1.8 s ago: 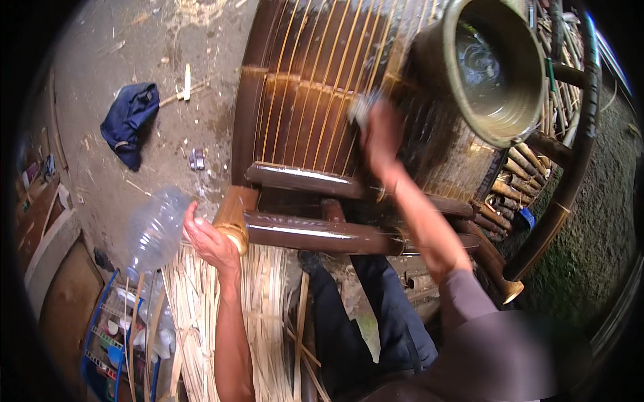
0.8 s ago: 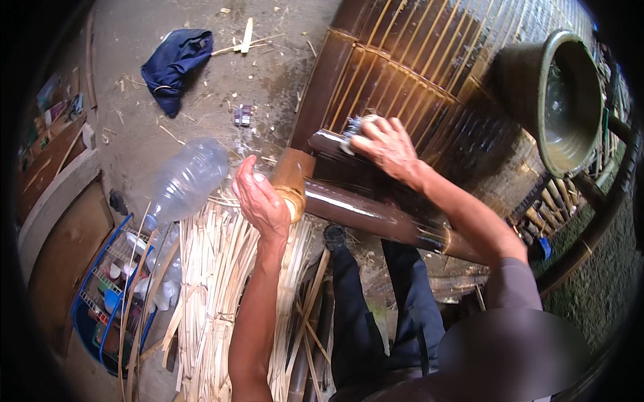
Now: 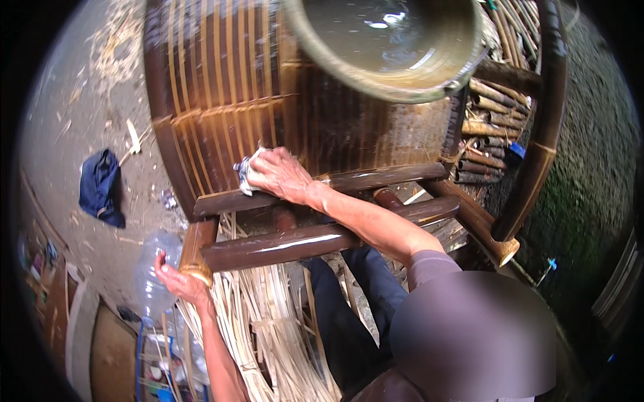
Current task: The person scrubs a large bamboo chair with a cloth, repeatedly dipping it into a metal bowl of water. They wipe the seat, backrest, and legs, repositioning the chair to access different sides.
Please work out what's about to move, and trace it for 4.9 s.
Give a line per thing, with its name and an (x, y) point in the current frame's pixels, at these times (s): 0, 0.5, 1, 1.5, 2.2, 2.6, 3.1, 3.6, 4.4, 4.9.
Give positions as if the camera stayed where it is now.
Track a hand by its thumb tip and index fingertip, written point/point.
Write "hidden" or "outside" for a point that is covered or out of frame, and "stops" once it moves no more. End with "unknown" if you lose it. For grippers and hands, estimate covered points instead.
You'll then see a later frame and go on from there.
olive-green bucket: (382, 35) (382, 35) (382, 35) (382, 35) (382, 35) (376, 7) outside outside outside outside
white and blue scrubbing cloth: (249, 172) (416, 126) (443, 70) (391, 136) (394, 128) (390, 137) (392, 138) (391, 142) hidden outside
left hand: (163, 266)/(161, 255) (157, 273)/(158, 263) (153, 278)/(155, 269) (156, 274)/(158, 266) (154, 266)/(147, 262) (329, 68)/(315, 62) outside outside (223, 92)/(190, 80) (220, 100)/(190, 88)
right hand: (257, 184)/(256, 178) (413, 130)/(422, 120) (438, 80)/(444, 82) (399, 128)/(411, 113) (387, 139)/(402, 126) (382, 141)/(393, 136) stops

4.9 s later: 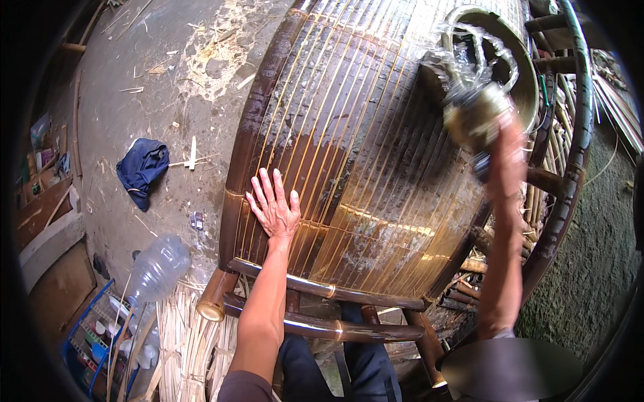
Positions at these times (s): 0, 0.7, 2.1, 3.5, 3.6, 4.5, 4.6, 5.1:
white and blue scrubbing cloth: (477, 119) (335, 180) (293, 55) (282, 86) (261, 137) (305, 214) (319, 192) (395, 154)
left hand: (290, 193)/(273, 172) (286, 195)/(271, 173) (306, 193)/(281, 176) (295, 198)/(274, 181) (294, 198)/(271, 181) (261, 202)/(236, 189) (275, 198)/(251, 180) (293, 183)/(274, 163)
right hand: (489, 111)/(472, 98) (333, 178)/(339, 152) (296, 64)/(301, 41) (292, 88)/(295, 62) (275, 130)/(266, 106) (306, 221)/(291, 203) (332, 201)/(320, 184) (385, 183)/(388, 160)

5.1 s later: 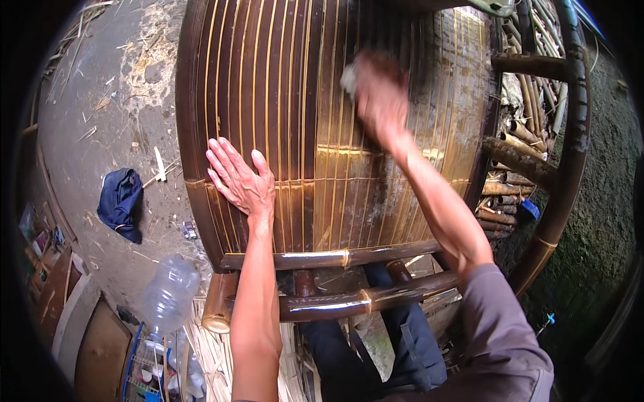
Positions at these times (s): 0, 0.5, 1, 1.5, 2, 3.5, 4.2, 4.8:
white and blue scrubbing cloth: (354, 77) (337, 138) (357, 203) (395, 93) (411, 146) (467, 80) (397, 114) (323, 113)
left hand: (250, 153)/(220, 139) (244, 154)/(215, 141) (238, 156)/(211, 142) (242, 152)/(216, 137) (238, 157)/(211, 142) (234, 162)/(209, 147) (235, 167)/(208, 153) (243, 163)/(213, 150)
right hand: (356, 114)/(349, 86) (349, 160)/(343, 135) (356, 210)/(351, 186) (381, 117)/(395, 91) (411, 158)/(425, 137) (462, 97)/(477, 81) (403, 108)/(406, 88) (344, 104)/(343, 81)

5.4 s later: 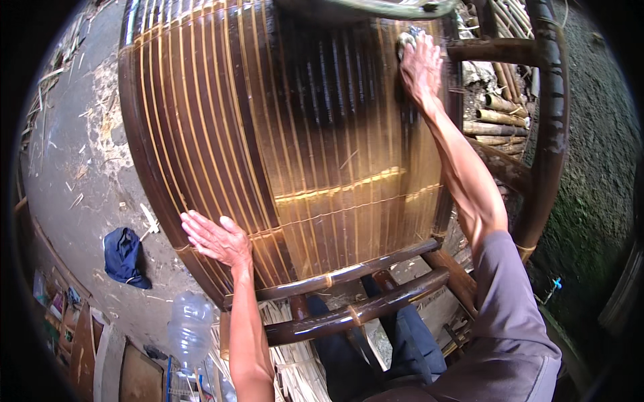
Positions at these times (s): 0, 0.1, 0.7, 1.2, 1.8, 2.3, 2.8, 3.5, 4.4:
white and blue scrubbing cloth: (411, 41) (361, 84) (417, 158) (351, 167) (314, 238) (299, 265) (325, 254) (347, 235) (418, 234)
left hand: (217, 221)/(188, 217) (215, 225)/(187, 221) (214, 225)/(185, 221) (206, 221)/(179, 216) (207, 220)/(179, 218) (215, 212)/(185, 211) (214, 212)/(184, 210) (204, 216)/(178, 214) (206, 215)/(179, 213)
right hand: (386, 74)/(384, 55) (377, 104)/(379, 80) (412, 164)/(428, 144) (356, 189)/(358, 163) (316, 233)/(305, 214) (306, 285)/(287, 272) (337, 271)/(317, 264) (354, 244)/(354, 224) (420, 230)/(425, 228)

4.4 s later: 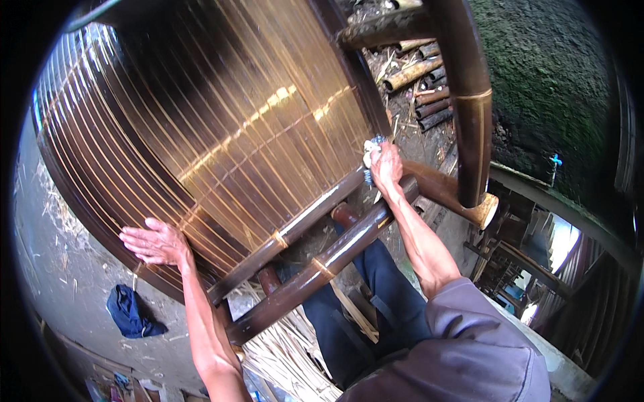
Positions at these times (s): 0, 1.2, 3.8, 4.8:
white and blue scrubbing cloth: (373, 156) (297, 30) (187, 278) (278, 118)
left hand: (146, 219)/(123, 227) (148, 227)/(125, 233) (195, 345)/(186, 339) (196, 347)/(189, 341)
right hand: (373, 150)/(380, 147) (305, 34)/(309, 19) (206, 281)/(189, 286) (294, 153)/(283, 135)

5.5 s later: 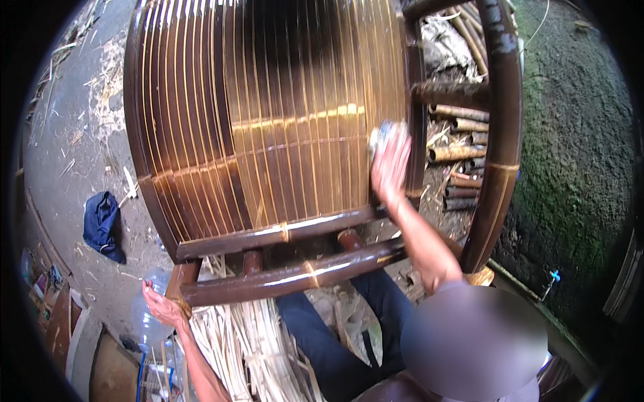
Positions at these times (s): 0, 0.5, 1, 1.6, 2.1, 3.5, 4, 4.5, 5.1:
white and blue scrubbing cloth: (386, 137) (379, 206) (356, 260) (478, 239) (422, 75) (408, 94) (411, 109) (443, 82) (466, 101)
left hand: (145, 288)/(142, 282) (143, 281)/(138, 278) (332, 257)/(348, 229) (473, 250)/(467, 221) (433, 78)/(426, 79) (404, 97)/(404, 87) (420, 116)/(420, 113) (440, 73)/(446, 80) (461, 103)/(446, 94)
right hand: (377, 151)/(395, 132) (394, 191)/(368, 188) (375, 255)/(366, 234) (516, 92)/(519, 73) (511, 90)/(515, 70) (515, 101)/(525, 81) (511, 103)/(520, 80) (510, 103)/(520, 80) (517, 100)/(526, 79)

